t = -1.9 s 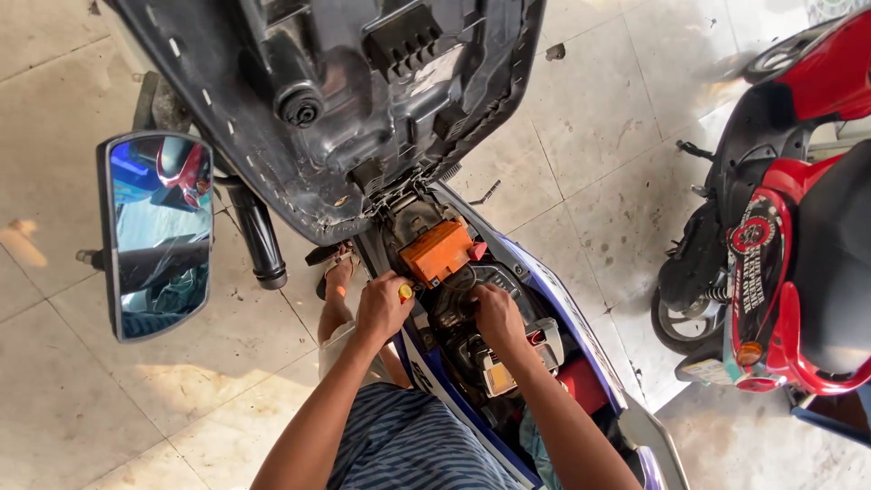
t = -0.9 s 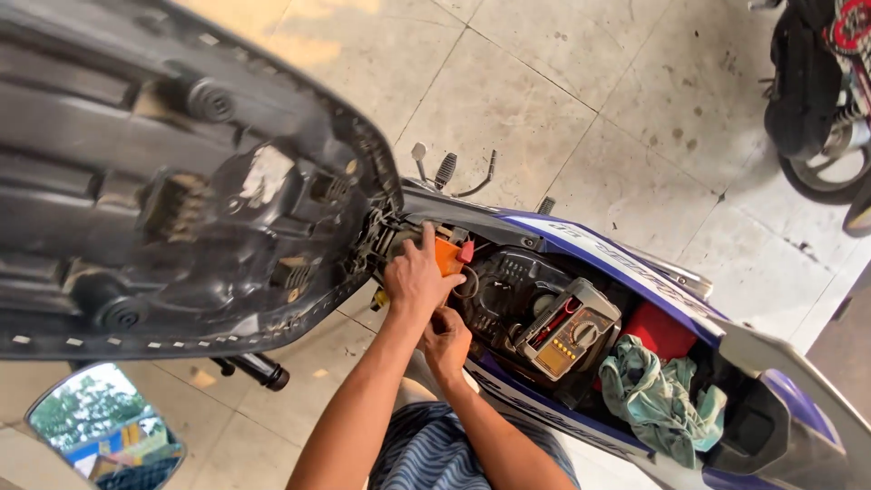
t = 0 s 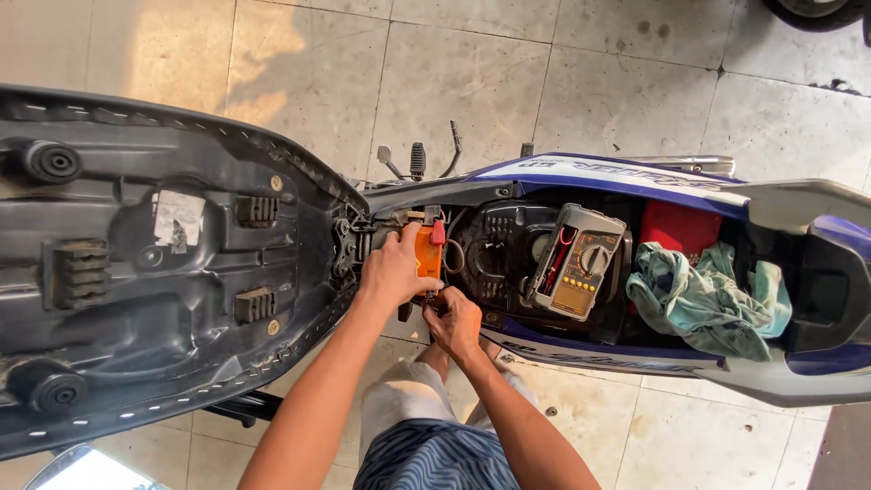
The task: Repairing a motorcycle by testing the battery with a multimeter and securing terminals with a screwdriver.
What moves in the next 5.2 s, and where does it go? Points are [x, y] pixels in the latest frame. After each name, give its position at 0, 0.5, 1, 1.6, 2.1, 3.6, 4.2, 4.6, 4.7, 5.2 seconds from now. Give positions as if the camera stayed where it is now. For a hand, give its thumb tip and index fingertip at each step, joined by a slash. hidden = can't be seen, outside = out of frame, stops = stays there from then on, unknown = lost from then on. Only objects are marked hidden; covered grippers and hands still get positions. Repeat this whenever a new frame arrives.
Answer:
yellow-handled screwdriver: [360, 318] [348, 342] [335, 367] hidden hidden [364, 326] [370, 318] [375, 299] [377, 296] [356, 335]
left hand: [439, 286]/[417, 232] [428, 296]/[418, 232] [430, 295]/[417, 232] [431, 295]/[418, 231] [427, 299]/[419, 233] [414, 260]/[417, 225] [418, 263]/[421, 224] [435, 255]/[436, 226] [434, 258]/[434, 234] [366, 313]/[363, 306]
right hand: [428, 303]/[439, 309] [426, 303]/[437, 307] [429, 303]/[436, 305] [429, 301]/[432, 303] [420, 304]/[429, 304] [432, 276]/[436, 296] [432, 278]/[436, 299] [431, 280]/[443, 301] [432, 281]/[440, 300] [425, 276]/[430, 299]

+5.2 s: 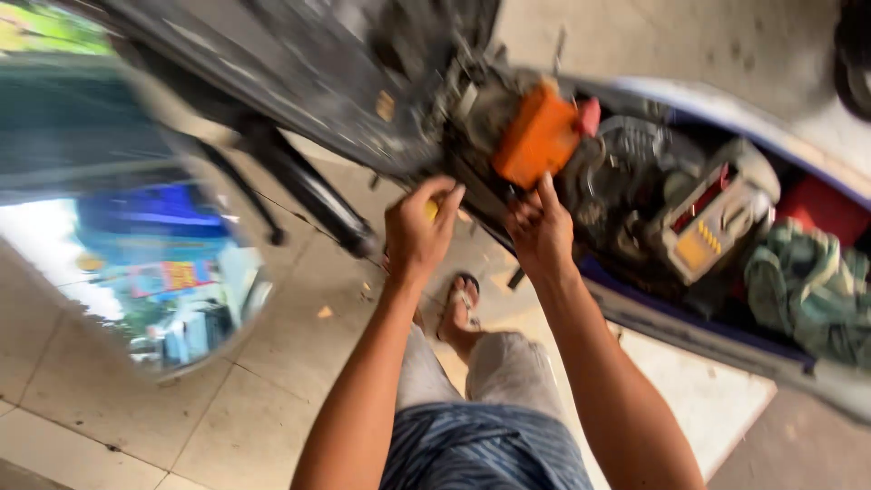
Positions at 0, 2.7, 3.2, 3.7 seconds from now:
yellow-handled screwdriver: [430, 211] outside hidden hidden
black motorcycle seat: [327, 68] [327, 68] outside outside
left hand: [457, 187]/[453, 178] outside [450, 81]/outside outside

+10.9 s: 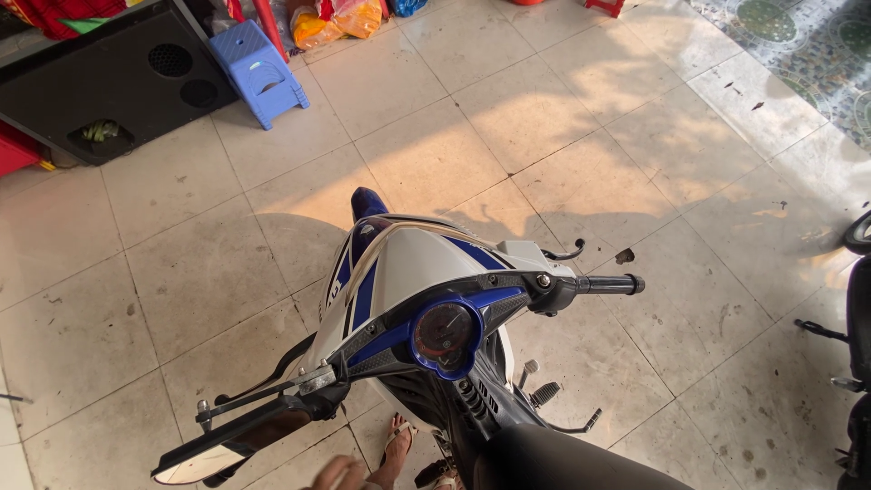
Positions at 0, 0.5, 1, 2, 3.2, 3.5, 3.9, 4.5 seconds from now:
black motorcycle seat: [572, 465] hidden hidden [443, 325] stops

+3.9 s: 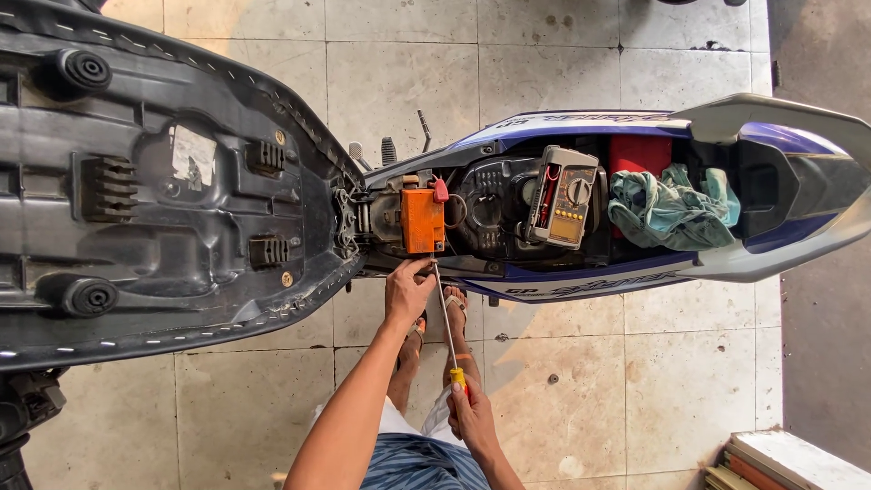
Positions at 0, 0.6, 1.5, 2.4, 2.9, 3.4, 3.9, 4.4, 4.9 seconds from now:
yellow-handled screwdriver: [450, 348] [453, 353] [482, 202] [456, 166] [439, 164] [424, 167] [423, 159] [458, 143] [673, 216]
left hand: [433, 274]/[433, 260] [432, 272]/[436, 263] [429, 270]/[432, 257] [438, 258]/[439, 253] [448, 261]/[445, 256] [443, 258]/[445, 255] [432, 252]/[436, 244] [427, 253]/[435, 254] [498, 244]/[498, 238]
right hand: [454, 381]/[446, 385] [452, 389]/[452, 390] [533, 135]/[526, 134] [474, 88]/[469, 103] [457, 92]/[454, 108] [437, 88]/[439, 107] [406, 104]/[425, 88] [451, 79]/[462, 98] [659, 152]/[661, 156]

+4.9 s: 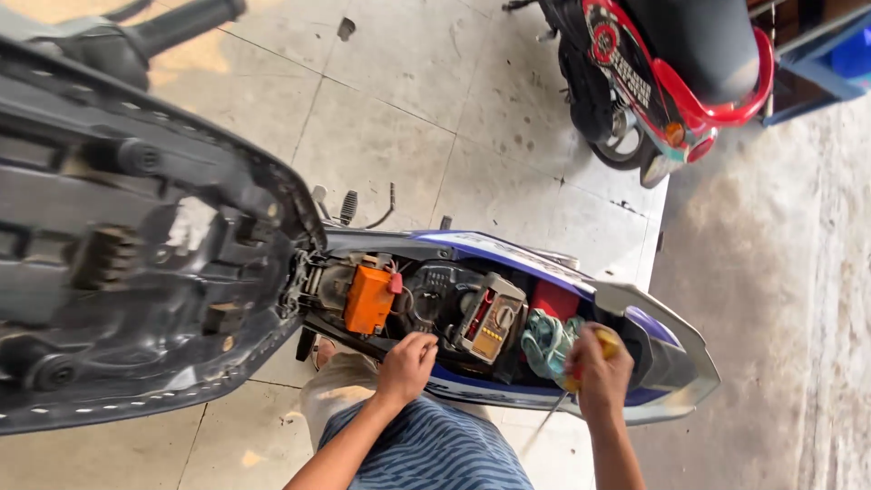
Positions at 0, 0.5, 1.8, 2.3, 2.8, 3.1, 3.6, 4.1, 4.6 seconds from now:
yellow-handled screwdriver: [572, 384] [521, 342] [496, 296] [587, 374] [563, 357] [566, 335] [553, 331] [461, 398] [510, 329]
grey and yellow multimeter: [493, 318] [496, 318] [493, 336] [516, 313] [501, 327] [493, 327] [485, 330] [491, 330] [483, 328]
red and black test probes: [479, 313] [479, 312] [472, 328] [513, 324] [432, 356] [424, 380] [421, 376] [433, 387] [436, 376]
left hand: [434, 349]/[436, 341] [466, 326]/[476, 321] [477, 348]/[464, 320] [519, 358]/[500, 322] [445, 363]/[454, 363] [435, 385]/[446, 387] [429, 388]/[444, 382] [440, 416]/[444, 373] [432, 368]/[442, 374]
right hand: [574, 332]/[574, 335] [507, 349]/[511, 334] [488, 314]/[496, 307] [559, 347]/[551, 344] [516, 334]/[517, 325] [518, 325]/[515, 328] [503, 335]/[504, 331] [448, 413]/[442, 401] [490, 338]/[501, 346]

